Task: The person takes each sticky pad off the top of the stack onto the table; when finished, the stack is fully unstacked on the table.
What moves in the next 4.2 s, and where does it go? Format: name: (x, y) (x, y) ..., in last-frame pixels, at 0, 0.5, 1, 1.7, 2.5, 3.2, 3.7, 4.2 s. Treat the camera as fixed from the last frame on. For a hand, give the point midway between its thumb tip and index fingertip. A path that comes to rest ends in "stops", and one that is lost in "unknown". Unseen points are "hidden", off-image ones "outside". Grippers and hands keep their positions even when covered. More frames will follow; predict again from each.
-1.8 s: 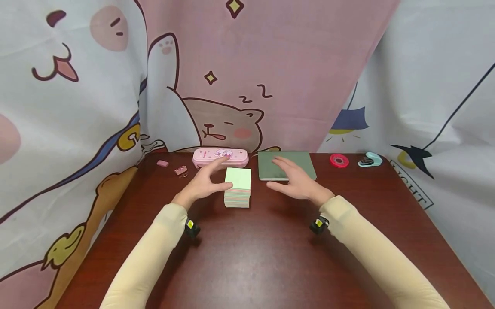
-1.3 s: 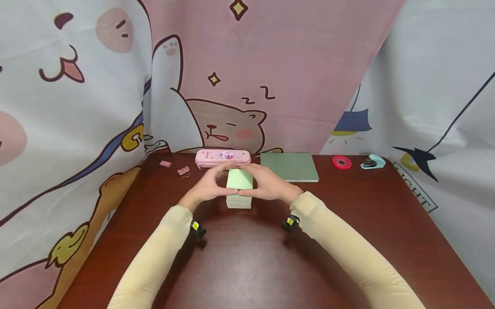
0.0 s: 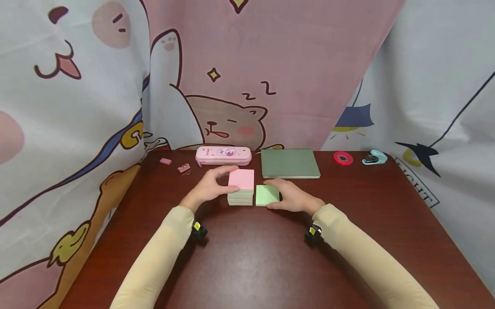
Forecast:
pink sticky pad: (241, 179) (241, 179) (241, 179) (241, 180) (274, 182) (291, 196) stops

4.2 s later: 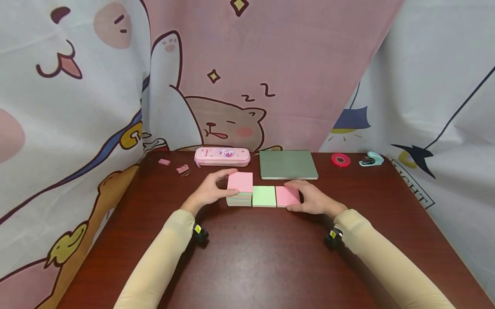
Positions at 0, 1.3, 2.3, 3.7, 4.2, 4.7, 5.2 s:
pink sticky pad: (241, 182) (241, 181) (295, 187) (312, 196) stops
right hand: (291, 195) (246, 182) (300, 187) (318, 196) (318, 195) (285, 181) (246, 184)

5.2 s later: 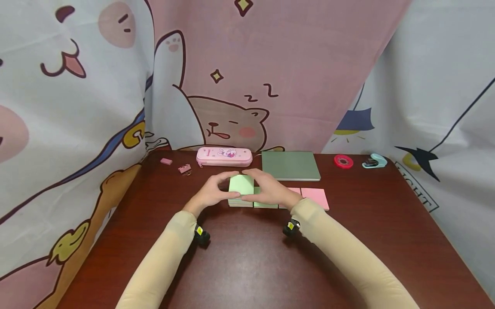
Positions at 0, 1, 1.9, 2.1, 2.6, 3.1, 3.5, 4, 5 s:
green sticky pad: (241, 185) (294, 185) (341, 200) stops
green sticky pad: hidden (242, 187) (242, 187) (242, 187) (242, 187) (242, 187) (242, 187) (241, 186) (260, 199)
right hand: (248, 185) (297, 186) (345, 199) (345, 199) (344, 199) (331, 182) (287, 183) (250, 187) (266, 202)

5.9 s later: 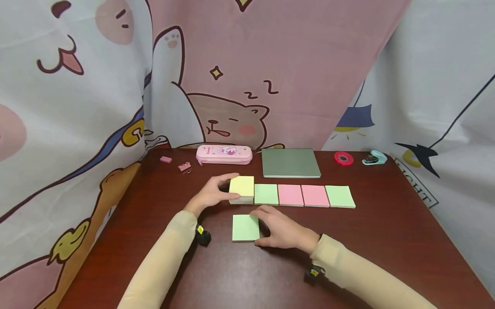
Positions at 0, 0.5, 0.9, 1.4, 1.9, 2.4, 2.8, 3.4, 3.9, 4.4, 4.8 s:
green sticky pad: (246, 227) (239, 218) stops
yellow sticky pad: (242, 186) (242, 186) (242, 186) (242, 186) (242, 186) (250, 185) (268, 196) (272, 223) (268, 220) stops
right hand: (257, 229) (252, 221) (252, 221) (256, 205) (251, 186) (257, 187) (276, 200) (278, 223) (274, 221) (274, 221) (273, 216)

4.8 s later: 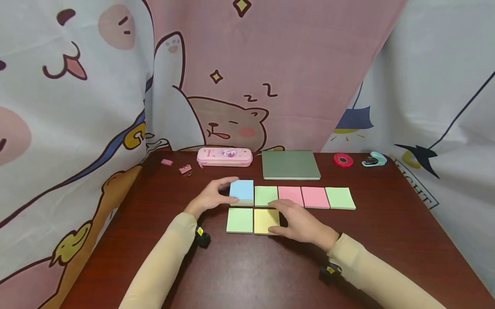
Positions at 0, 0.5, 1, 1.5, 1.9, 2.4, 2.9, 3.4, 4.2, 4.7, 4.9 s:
blue sticky pad: (241, 190) (241, 190) (245, 190) (280, 201) (297, 218) (297, 221) (296, 221) stops
right hand: (273, 217) (253, 191) (252, 192) (287, 203) (305, 220) (304, 224) (302, 223) (301, 219) (252, 190) (250, 191) (259, 189)

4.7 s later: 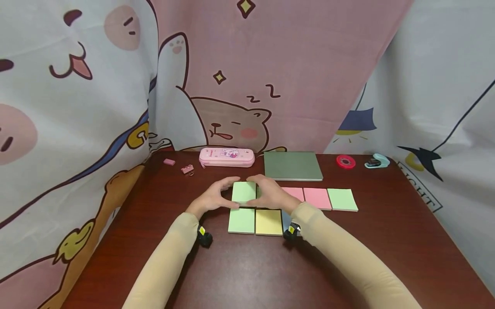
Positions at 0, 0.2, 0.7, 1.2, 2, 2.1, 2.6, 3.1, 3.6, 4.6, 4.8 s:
green sticky pad: (244, 192) (251, 190) (300, 199) (327, 222) (326, 224) (326, 224) (324, 223) (323, 223) (328, 220) stops
right hand: (252, 191) (261, 190) (310, 202) (336, 222) (336, 225) (335, 225) (334, 224) (333, 225) (300, 197) (251, 194) (250, 194)

